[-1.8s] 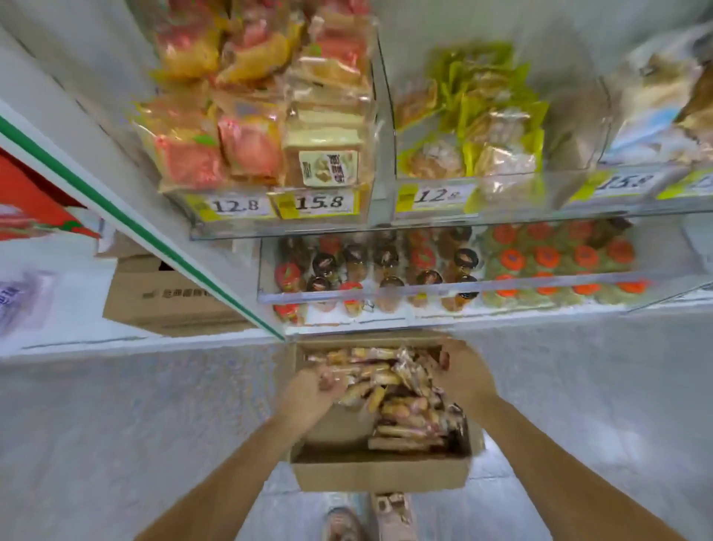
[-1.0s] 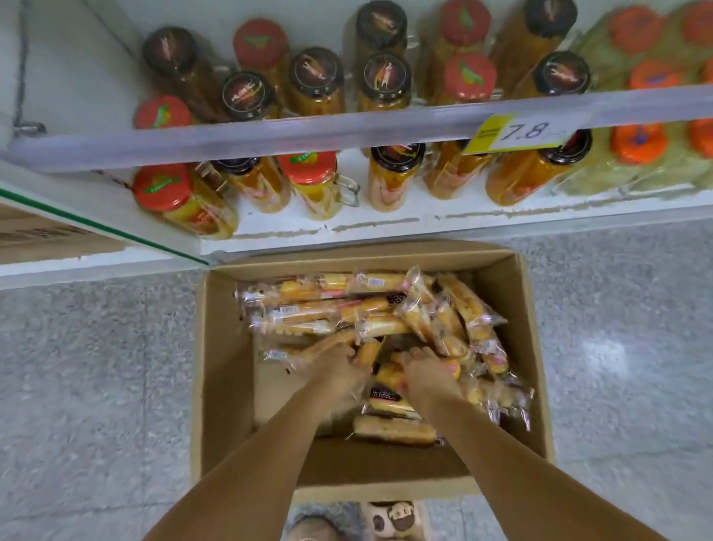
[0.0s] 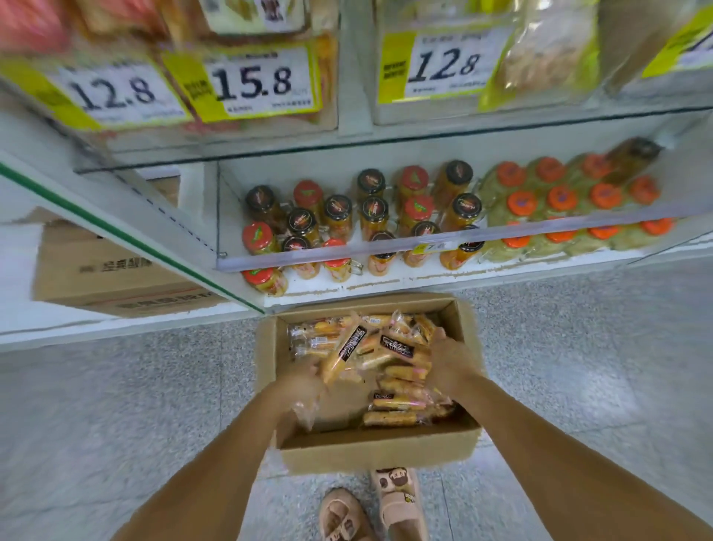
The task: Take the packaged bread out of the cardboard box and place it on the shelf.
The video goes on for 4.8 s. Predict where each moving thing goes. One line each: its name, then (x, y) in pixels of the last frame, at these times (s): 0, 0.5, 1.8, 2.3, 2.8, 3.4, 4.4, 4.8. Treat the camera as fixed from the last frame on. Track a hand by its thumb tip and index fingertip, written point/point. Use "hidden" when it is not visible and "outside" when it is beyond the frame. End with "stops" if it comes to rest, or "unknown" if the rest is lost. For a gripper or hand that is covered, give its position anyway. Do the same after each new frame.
wrapped bread stick: (343, 354) (273, 243) hidden outside hidden hidden hidden hidden
wrapped bread stick: (405, 351) (423, 229) hidden hidden hidden hidden hidden hidden
left hand: (326, 401)/(329, 369) (273, 355)/(252, 289) unknown
right hand: (435, 374)/(435, 339) (431, 288)/(461, 285) unknown

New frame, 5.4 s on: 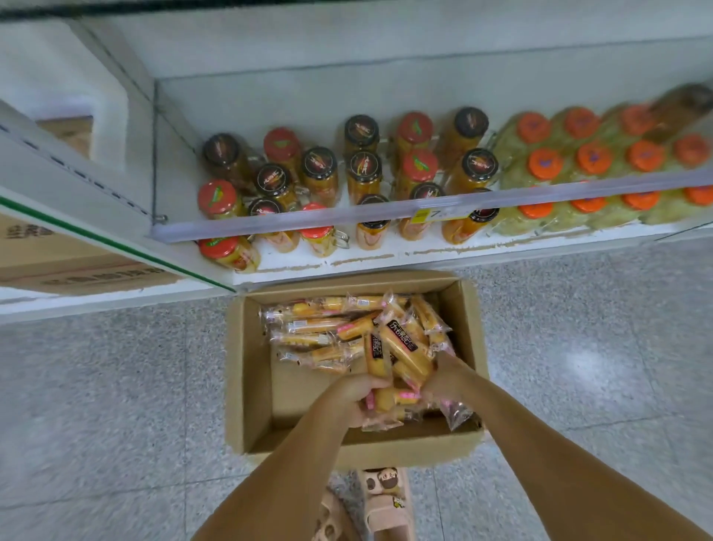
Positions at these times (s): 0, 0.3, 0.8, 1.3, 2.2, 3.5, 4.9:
wrapped bread stick: (379, 369) (357, 339) hidden hidden hidden hidden hidden
wrapped bread stick: (407, 350) (409, 313) outside hidden hidden hidden hidden
left hand: (397, 388)/(390, 387) (378, 414)/(362, 363) unknown
right hand: (427, 400)/(429, 370) (427, 383)/(433, 331) unknown

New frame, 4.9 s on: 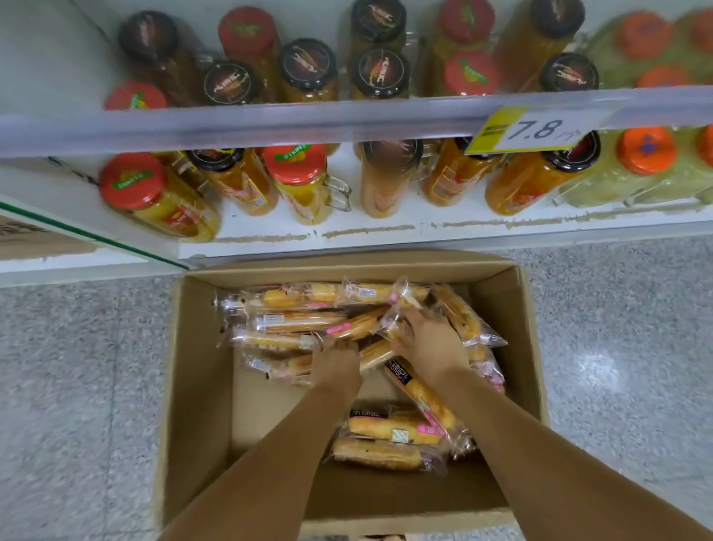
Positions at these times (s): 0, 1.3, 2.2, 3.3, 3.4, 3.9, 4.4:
wrapped bread stick: (402, 328) (619, 190) hidden hidden hidden hidden hidden

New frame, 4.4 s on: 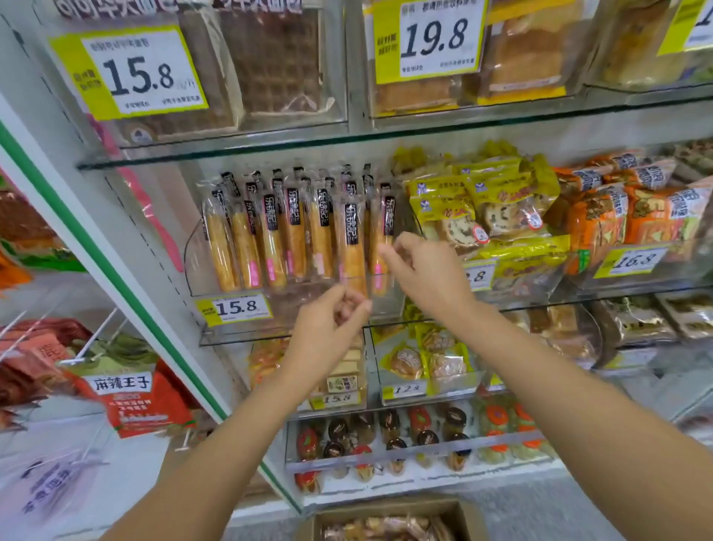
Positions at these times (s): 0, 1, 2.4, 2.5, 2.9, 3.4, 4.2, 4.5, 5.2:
wrapped bread stick: hidden outside outside outside (363, 506) (325, 358) (344, 246) (353, 246) (339, 253)
wrapped bread stick: outside outside outside outside (414, 492) (447, 382) (403, 231) (384, 241) (384, 253)
left hand: (371, 302)/(368, 308) outside outside outside (343, 498)/(339, 496) (299, 374)/(294, 348) (340, 216)/(330, 195) (360, 215)/(342, 212) (349, 272)/(332, 265)
right hand: (379, 243)/(396, 262) outside outside outside (397, 499)/(406, 496) (422, 419)/(437, 397) (378, 234)/(409, 214) (362, 237)/(397, 217) (376, 230)/(393, 210)

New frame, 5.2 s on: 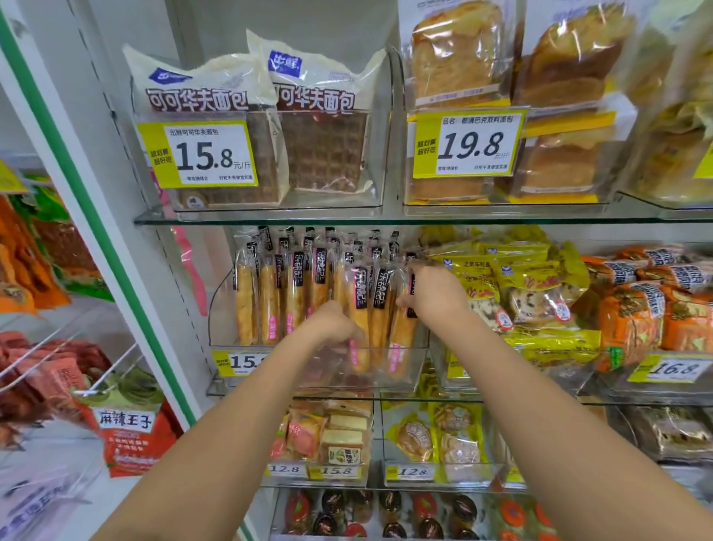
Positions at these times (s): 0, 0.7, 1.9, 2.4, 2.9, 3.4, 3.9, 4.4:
wrapped bread stick: (358, 312) (378, 320) (375, 332) stops
left hand: (366, 338)/(349, 327) (379, 343)/(367, 328) outside outside outside outside outside outside
right hand: (397, 299)/(416, 280) (408, 308)/(409, 271) outside outside outside outside outside outside

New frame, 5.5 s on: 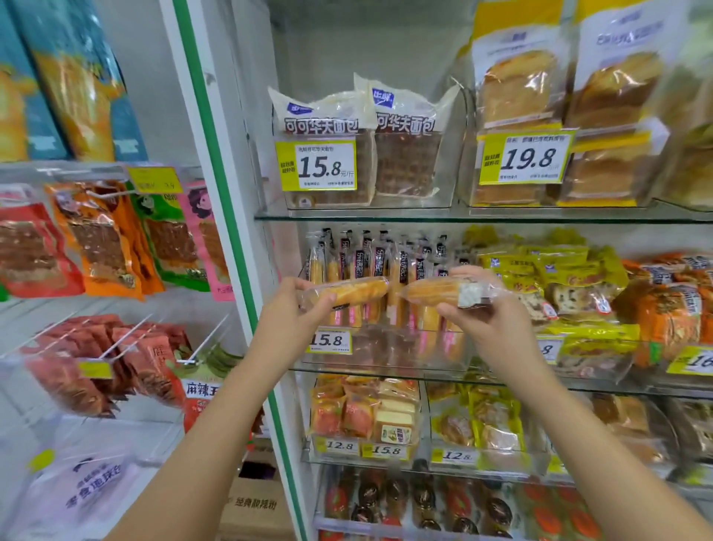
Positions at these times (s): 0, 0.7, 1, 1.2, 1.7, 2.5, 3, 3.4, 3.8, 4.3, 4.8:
wrapped bread stick: (348, 292) (379, 298) (378, 297) (378, 292) (378, 289) (378, 301) hidden hidden hidden hidden hidden
wrapped bread stick: (446, 292) (401, 291) (400, 299) (398, 297) (399, 293) (402, 302) hidden hidden hidden hidden hidden
left hand: (333, 290)/(316, 287) (394, 269)/(360, 273) (391, 270)/(363, 267) (389, 274)/(368, 258) (380, 291)/(364, 246) (386, 533)/outside outside outside outside outside outside
right hand: (433, 304)/(441, 276) (391, 276)/(420, 240) (394, 291)/(403, 246) (404, 281)/(406, 248) (405, 290)/(398, 235) (431, 494)/(450, 518) outside outside outside outside outside

